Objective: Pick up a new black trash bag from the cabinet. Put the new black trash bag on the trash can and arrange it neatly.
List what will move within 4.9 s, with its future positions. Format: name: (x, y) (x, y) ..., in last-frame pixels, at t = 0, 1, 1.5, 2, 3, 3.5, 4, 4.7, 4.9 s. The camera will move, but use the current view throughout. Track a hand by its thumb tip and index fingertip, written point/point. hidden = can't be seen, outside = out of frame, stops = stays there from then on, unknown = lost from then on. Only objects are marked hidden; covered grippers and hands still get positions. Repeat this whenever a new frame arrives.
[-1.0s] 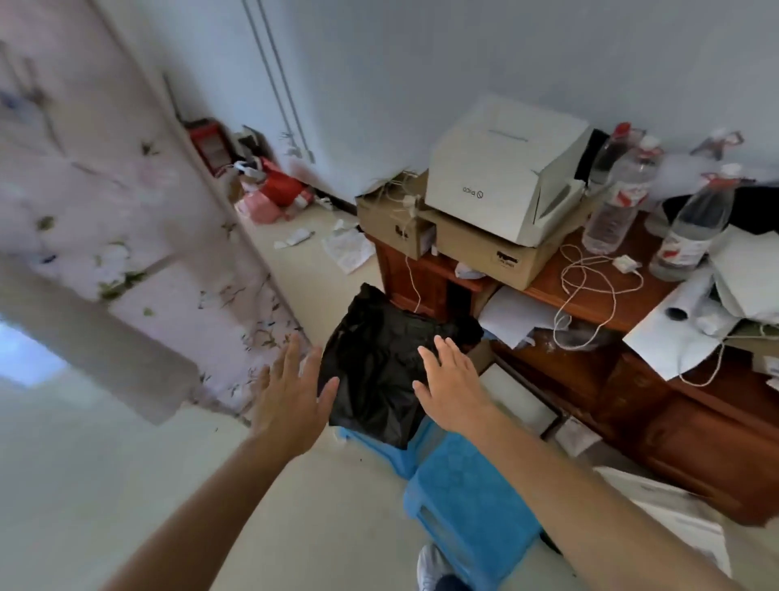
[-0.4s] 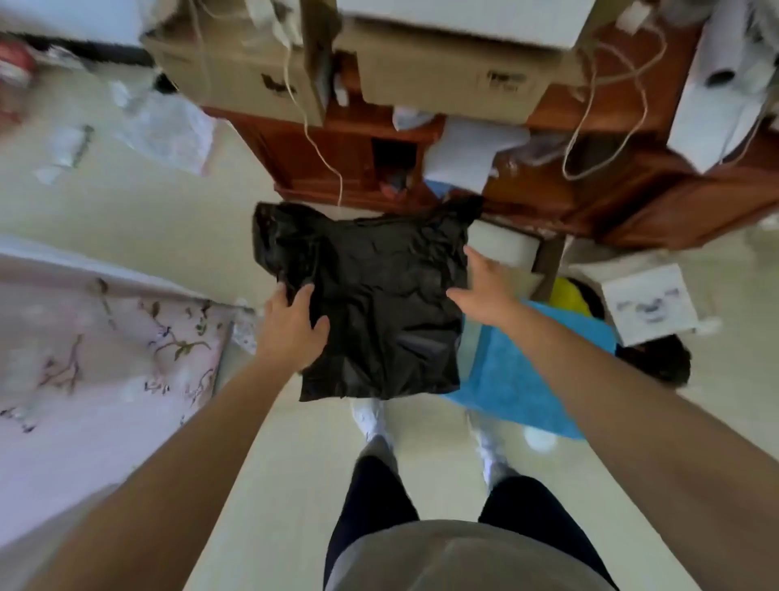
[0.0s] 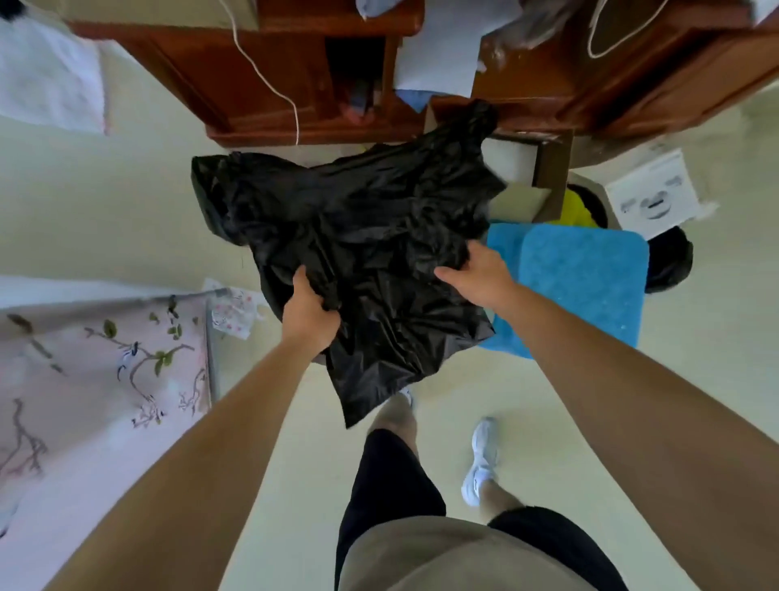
black trash bag: (365, 262) outside outside outside outside outside outside outside outside
right hand: (435, 266)/(455, 249) outside unknown

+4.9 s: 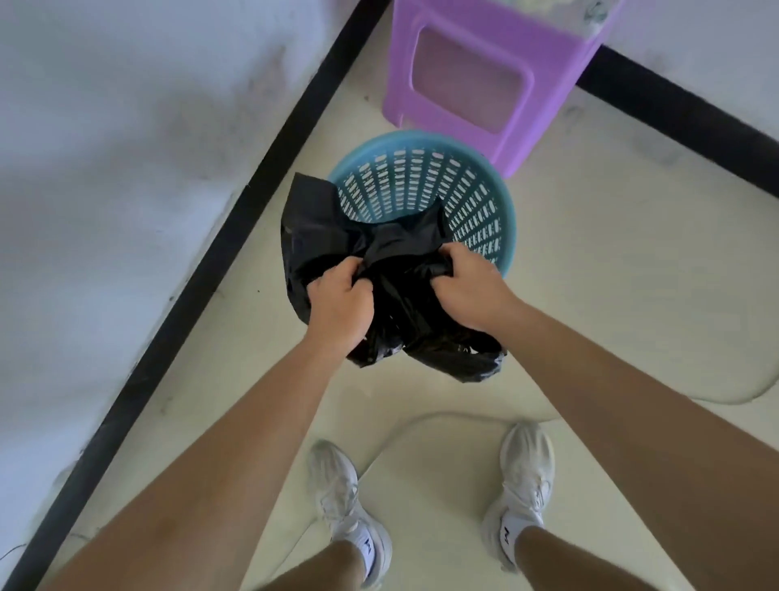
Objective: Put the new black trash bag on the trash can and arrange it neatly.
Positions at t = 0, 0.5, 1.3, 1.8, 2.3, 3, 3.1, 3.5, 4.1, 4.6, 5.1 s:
black trash bag: (389, 283) (410, 251) (404, 226) (410, 198) (422, 211) (409, 155) (402, 149) (402, 147) (396, 161) (394, 189) (391, 186)
blue plastic mesh trash can: (420, 207) (420, 207) (420, 207) (420, 207) (420, 207) (411, 206) (404, 199) (405, 202) (398, 212) (398, 215) (397, 204)
left hand: (360, 285)/(371, 283) (398, 229)/(394, 236) (317, 166)/(320, 171) (345, 146)/(344, 165) (345, 159)/(346, 189) (348, 171)/(306, 160) (341, 198)/(298, 196) (327, 132)/(305, 179) (341, 243)/(339, 244) (310, 257)/(313, 251) (337, 204)/(289, 162)
right hand: (438, 277)/(435, 250) (433, 231)/(434, 224) (453, 226)/(460, 200) (479, 121)/(486, 144) (501, 153)/(495, 184) (486, 167)/(510, 162) (479, 168)/(514, 169) (471, 204)/(485, 202) (480, 207)/(470, 207) (522, 216)/(522, 207) (430, 178)/(409, 143)

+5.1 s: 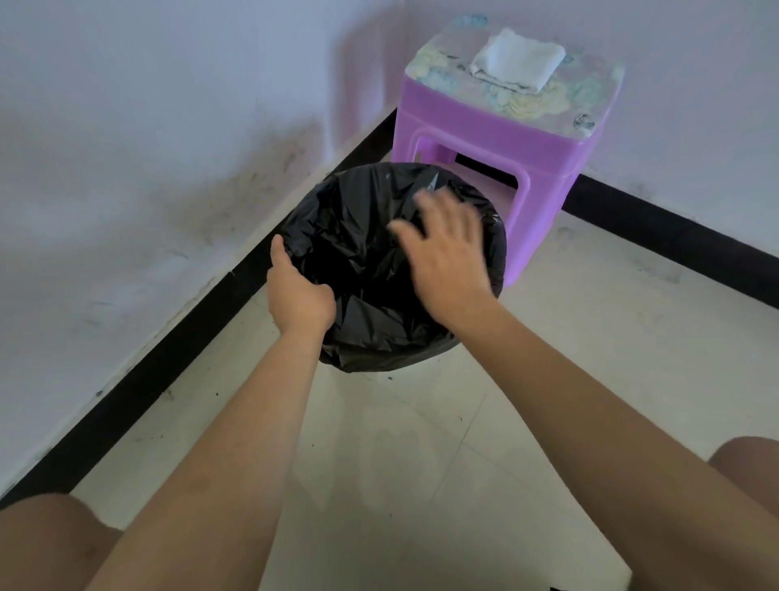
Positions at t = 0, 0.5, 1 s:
black trash bag: (383, 268) (391, 258) (396, 240)
blue plastic mesh trash can: (389, 290) (394, 279) (396, 262)
left hand: (320, 282)/(272, 235) (320, 283)/(274, 231) (320, 260)/(285, 212)
right hand: (427, 259)/(405, 223) (403, 236)/(381, 220) (481, 226)/(504, 193)

